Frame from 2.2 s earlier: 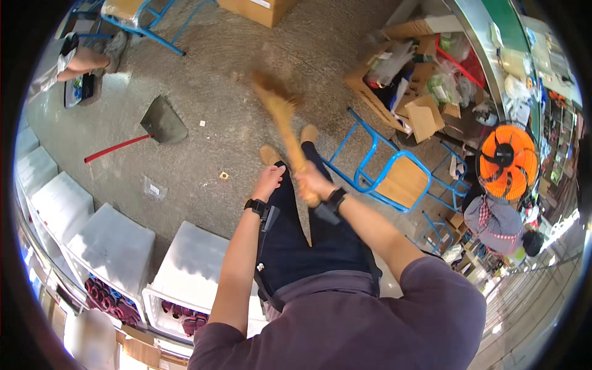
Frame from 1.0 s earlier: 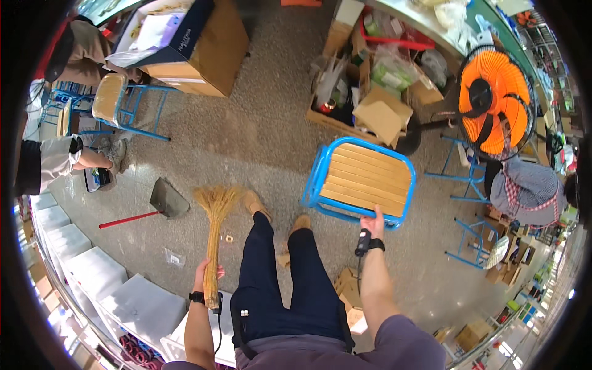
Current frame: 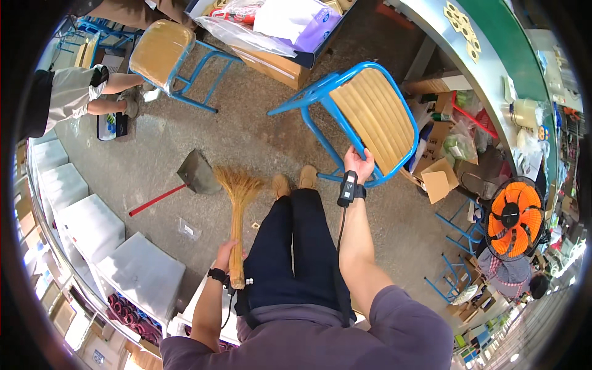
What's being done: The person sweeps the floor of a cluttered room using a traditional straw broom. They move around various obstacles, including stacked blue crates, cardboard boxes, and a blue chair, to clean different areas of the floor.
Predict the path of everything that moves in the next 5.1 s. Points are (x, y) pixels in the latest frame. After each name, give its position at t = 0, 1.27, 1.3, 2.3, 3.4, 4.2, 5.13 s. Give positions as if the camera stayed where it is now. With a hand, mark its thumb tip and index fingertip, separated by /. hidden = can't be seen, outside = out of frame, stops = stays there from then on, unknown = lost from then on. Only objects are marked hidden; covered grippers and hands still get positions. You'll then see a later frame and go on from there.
straw broom: (238, 220) (172, 174) (169, 172) (150, 166) (188, 173) (155, 78) outside
blue stool with slatted wooden seat: (361, 122) (366, 109) stops
blue stool with plastic-wrapped seat: (171, 59) (171, 59) (171, 59) (187, 95) (317, 204) (295, 194) (295, 194)
left hand: (235, 239)/(240, 244) (188, 200)/(189, 195) (183, 198)/(184, 193) (158, 183)/(160, 181) (189, 188)/(196, 191) (164, 118)/(172, 119) (178, 39)/(181, 41)
right hand: (366, 151)/(371, 142) (222, 79)/(222, 83) (211, 74)/(213, 77) (208, 110)/(211, 108) (345, 224)/(348, 220) (152, 113)/(153, 119) outside

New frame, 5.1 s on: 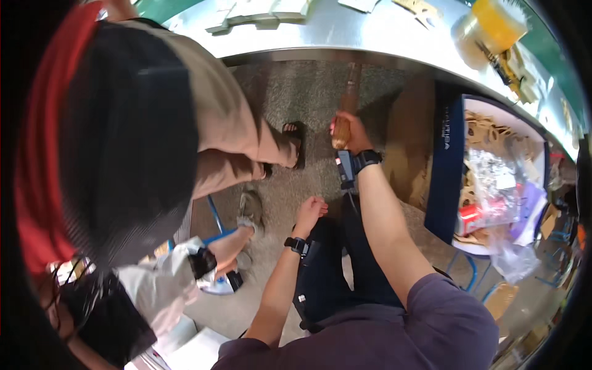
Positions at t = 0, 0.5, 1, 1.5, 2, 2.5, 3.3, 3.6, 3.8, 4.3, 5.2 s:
straw broom: (350, 102) (400, 68) (406, 75) (361, 135) (401, 46) (375, 54) hidden hidden hidden (352, 127) (336, 46)
left hand: (318, 201)/(321, 201) (300, 203)/(292, 190) (300, 212)/(289, 194) (301, 199)/(294, 182) (304, 195)/(294, 181) (299, 193)/(288, 181) (294, 194)/(282, 184) (291, 198)/(278, 189) (294, 196)/(282, 186) (303, 192)/(295, 178) (292, 196)/(282, 186)
right hand: (337, 116)/(335, 116) (371, 82)/(378, 83) (385, 76)/(390, 76) (361, 181)/(365, 171) (381, 51)/(384, 55) (370, 62)/(371, 60) (345, 37)/(346, 37) (348, 30)/(347, 30) (346, 38)/(345, 37) (370, 180)/(375, 165) (335, 54)/(341, 55)

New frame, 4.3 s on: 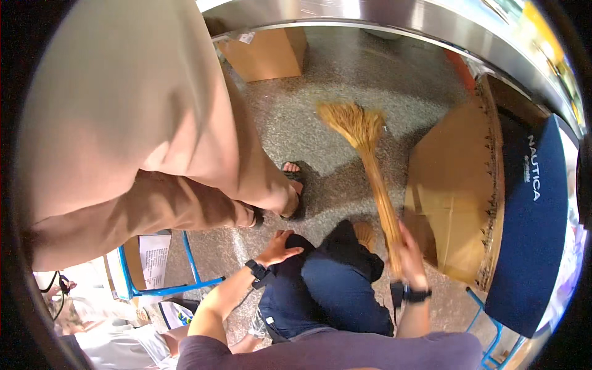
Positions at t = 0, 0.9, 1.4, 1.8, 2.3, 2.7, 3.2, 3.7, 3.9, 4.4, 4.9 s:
straw broom: (373, 171) (354, 71) (344, 72) (328, 82) (383, 122) (415, 73) (398, 96) (377, 123) (362, 138) (411, 121) (391, 207)
left hand: (301, 251)/(292, 231) (286, 255)/(274, 239) (286, 254)/(273, 240) (290, 255)/(280, 239) (288, 255)/(279, 239) (285, 254)/(274, 238) (282, 252)/(267, 237) (294, 250)/(284, 233) (304, 251)/(296, 233) (317, 250)/(312, 229) (313, 242)/(312, 225)
right hand: (393, 242)/(398, 222) (352, 81)/(358, 84) (346, 72)/(346, 79) (329, 118)/(331, 115) (363, 158)/(374, 151) (404, 92)/(411, 87) (428, 85)/(431, 87) (324, 146)/(323, 147) (320, 164)/(312, 163) (406, 146)/(397, 148) (402, 251)/(389, 256)

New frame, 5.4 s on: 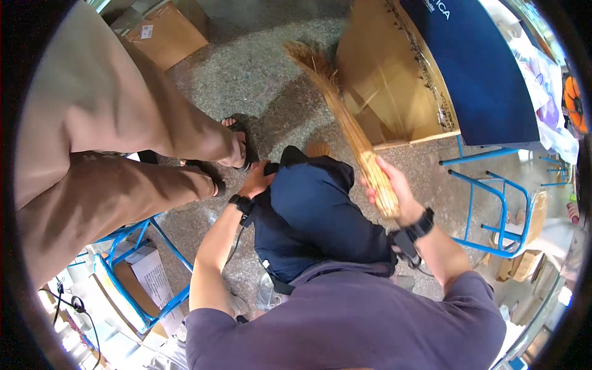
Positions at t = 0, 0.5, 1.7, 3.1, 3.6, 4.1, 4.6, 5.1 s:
straw broom: (344, 118) (355, 132) (253, 34) (224, 102) (222, 125) (162, 113) (222, 89) (288, 74)
left hand: (275, 176)/(269, 162) (274, 172)/(268, 157) (269, 181)/(254, 170) (263, 195)/(248, 182) (260, 198)/(244, 187) (261, 204)/(244, 194) (281, 187)/(265, 174) (315, 176)/(297, 162)
right hand: (379, 159)/(362, 167) (407, 185)/(384, 192) (275, 61)/(274, 56) (291, 129)/(278, 111) (283, 143)/(275, 125) (186, 122)/(191, 118) (262, 100)/(261, 95) (339, 115)/(337, 99)

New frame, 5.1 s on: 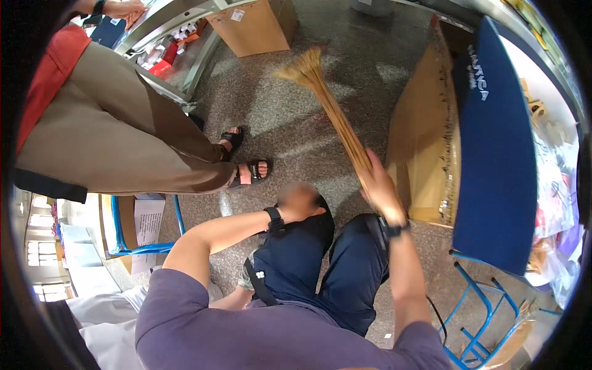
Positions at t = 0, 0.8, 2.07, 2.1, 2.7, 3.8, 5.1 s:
straw broom: (333, 111) (368, 208) (332, 159) (337, 170) (407, 348) (376, 156) (430, 347)
left hand: (321, 212)/(313, 192) (326, 289)/(314, 272) outside outside outside outside outside
right hand: (362, 167)/(369, 152) (374, 307)/(369, 285) (346, 192)/(351, 192) (353, 205)/(358, 205) (456, 364)/(452, 346) (356, 231)/(371, 210) outside/(471, 350)

